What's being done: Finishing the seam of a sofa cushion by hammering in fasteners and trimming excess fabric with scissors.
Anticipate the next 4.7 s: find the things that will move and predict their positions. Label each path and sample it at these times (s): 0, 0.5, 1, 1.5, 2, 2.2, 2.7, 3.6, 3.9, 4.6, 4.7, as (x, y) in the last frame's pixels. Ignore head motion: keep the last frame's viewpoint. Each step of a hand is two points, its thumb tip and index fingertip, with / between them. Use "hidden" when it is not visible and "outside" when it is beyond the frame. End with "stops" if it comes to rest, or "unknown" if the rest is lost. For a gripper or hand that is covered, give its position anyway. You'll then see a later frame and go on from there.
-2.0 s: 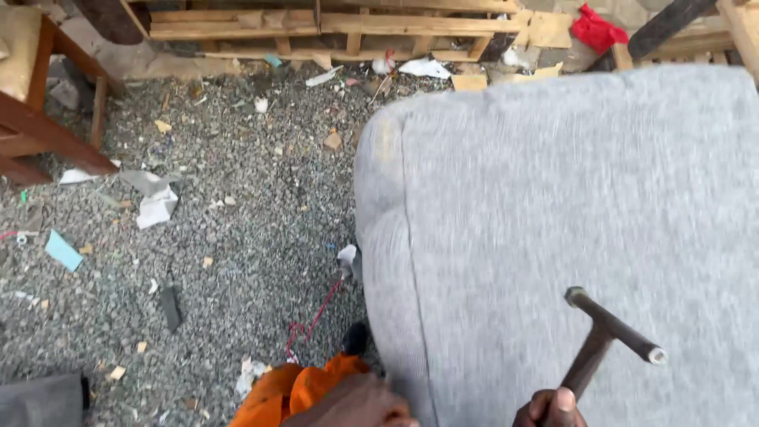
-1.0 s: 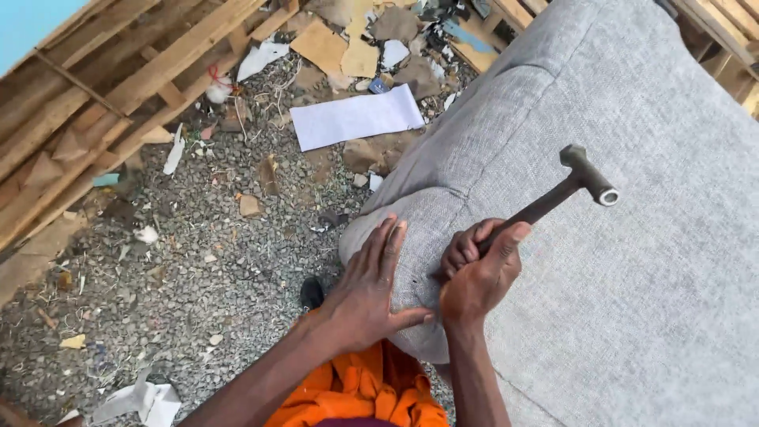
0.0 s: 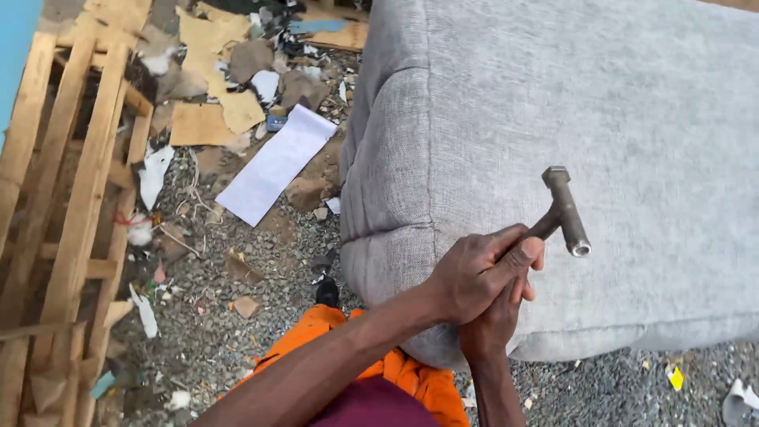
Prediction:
metal T-shaped hammer: (540, 231) (551, 270) (568, 206) (596, 134) (567, 145) (560, 147) (610, 59) (617, 82) (619, 79) (631, 99) (642, 52)
left hand: (534, 246)/(535, 273) (454, 229)/(467, 227) (448, 239)/(409, 175) (480, 177)/(437, 123) (471, 121)/(425, 74) (465, 88)/(406, 56) (480, 107)/(422, 68) (504, 97)/(528, 98) (514, 87)/(533, 97) (630, 85)/(581, 131) (630, 47)/(601, 87)
right hand: (485, 274)/(488, 251) (538, 292)/(491, 319) (568, 231)/(513, 257) (597, 160)/(548, 197) (569, 168)/(534, 203) (565, 165)/(530, 200) (610, 78)/(560, 109) (614, 96)/(559, 116) (606, 93)/(548, 118) (609, 74)/(557, 98) (620, 73)/(557, 104)

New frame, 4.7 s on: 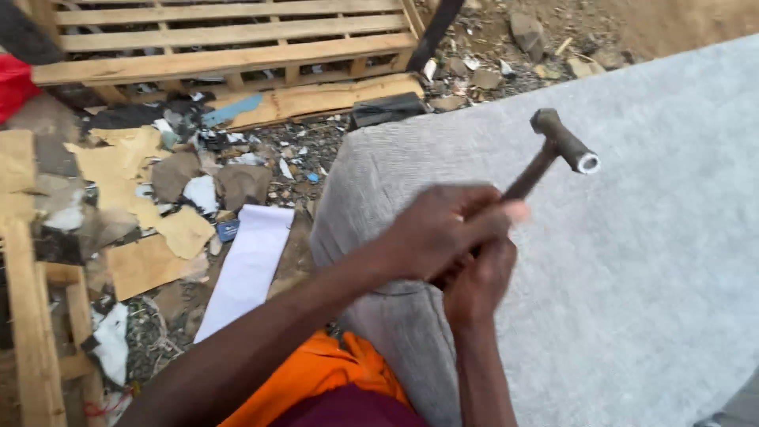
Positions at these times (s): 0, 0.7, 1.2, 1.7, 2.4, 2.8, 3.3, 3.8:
metal T-shaped hammer: (525, 183) (533, 205) (552, 226) (554, 230) (529, 222) (519, 207) (467, 103) (465, 103)
left hand: (512, 214)/(492, 239) (412, 252)/(418, 247) (426, 258)/(411, 261) (417, 243)/(416, 250) (396, 214)/(408, 215) (377, 172)/(352, 156) (390, 159)/(362, 148) (389, 156)/(359, 144)
right hand: (508, 211)/(453, 236) (540, 224)/(495, 241) (559, 240)/(515, 253) (557, 244)/(510, 256) (532, 242)/(488, 265) (513, 226)/(471, 248) (468, 116)/(428, 149) (466, 116)/(426, 152)

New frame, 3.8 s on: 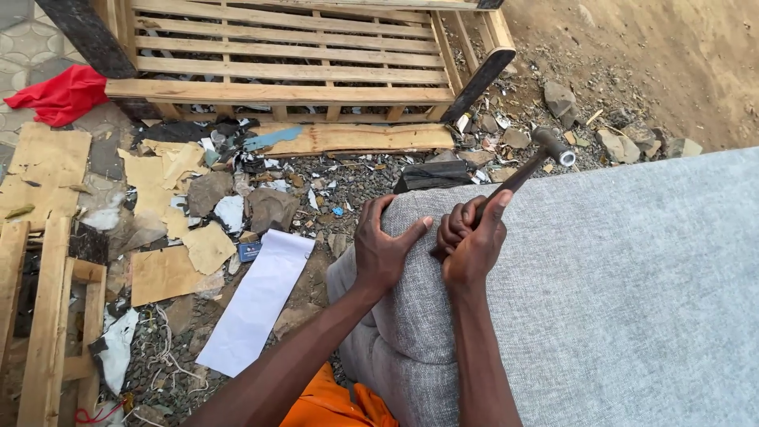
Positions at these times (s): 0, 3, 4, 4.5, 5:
metal T-shaped hammer: (512, 184) outside outside outside outside
piece of black thread: hidden (384, 151) hidden hidden (389, 190)
left hand: (429, 220)/(397, 201) (388, 129)/(385, 127) (457, 176)/(453, 176) (434, 177)/(433, 181) (413, 169)/(414, 168)
right hand: (512, 197)/(469, 223) outside unknown

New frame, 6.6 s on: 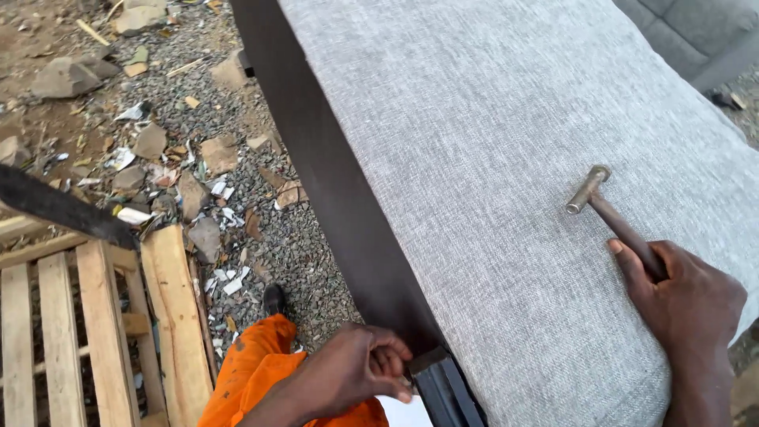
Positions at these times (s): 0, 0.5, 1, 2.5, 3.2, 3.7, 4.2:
metal T-shaped hammer: (623, 229) (671, 269) outside outside hidden outside outside
left hand: (408, 403)/(407, 370) (325, 304)/(323, 293) outside outside outside outside outside
right hand: (619, 245)/(654, 261) (664, 296)/(691, 335) outside outside outside outside outside

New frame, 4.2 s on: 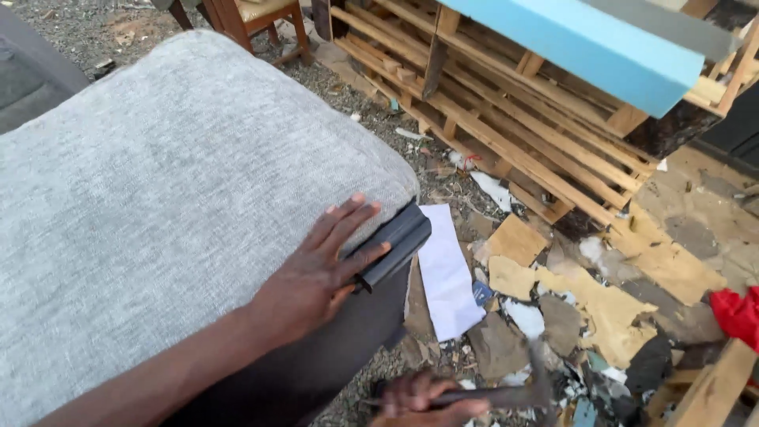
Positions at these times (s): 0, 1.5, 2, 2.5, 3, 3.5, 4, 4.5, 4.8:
metal T-shaped hammer: (486, 397) hidden hidden hidden hidden (415, 158) stops
left hand: (352, 287)/(390, 243) outside outside outside outside outside outside (419, 408)/outside (452, 371)/(478, 388)

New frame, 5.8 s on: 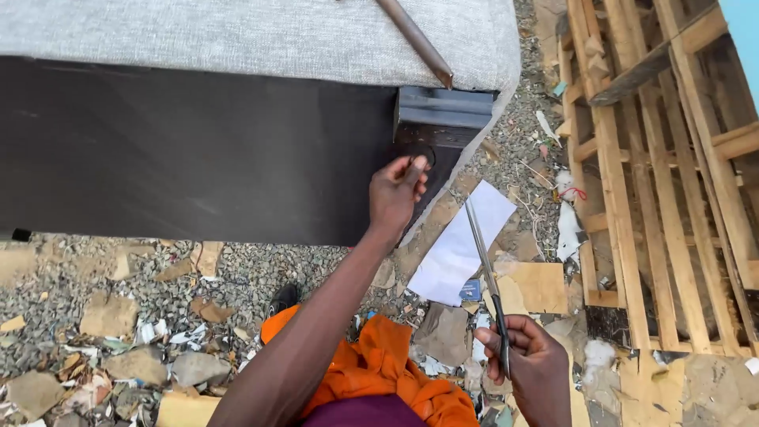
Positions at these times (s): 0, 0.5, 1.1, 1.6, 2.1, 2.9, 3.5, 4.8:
black-handled scissors: (493, 291) (469, 227) (454, 144) (454, 136) (445, 148) (450, 282) (517, 185) outside
piece of black thread: (427, 154) (383, 165) (373, 148) (385, 164) (388, 173) hidden hidden hidden
left hand: (422, 163)/(430, 170) (369, 183)/(377, 198) (358, 154)/(370, 170) (377, 163)/(388, 179) (378, 173)/(387, 190) (273, 293)/(252, 262) outside unknown
right hand: (484, 335)/(489, 333) (467, 264)/(480, 271) (465, 185)/(482, 165) (470, 168)/(487, 146) (461, 182)/(479, 159) (457, 317)/(472, 310) (508, 213)/(511, 214) outside

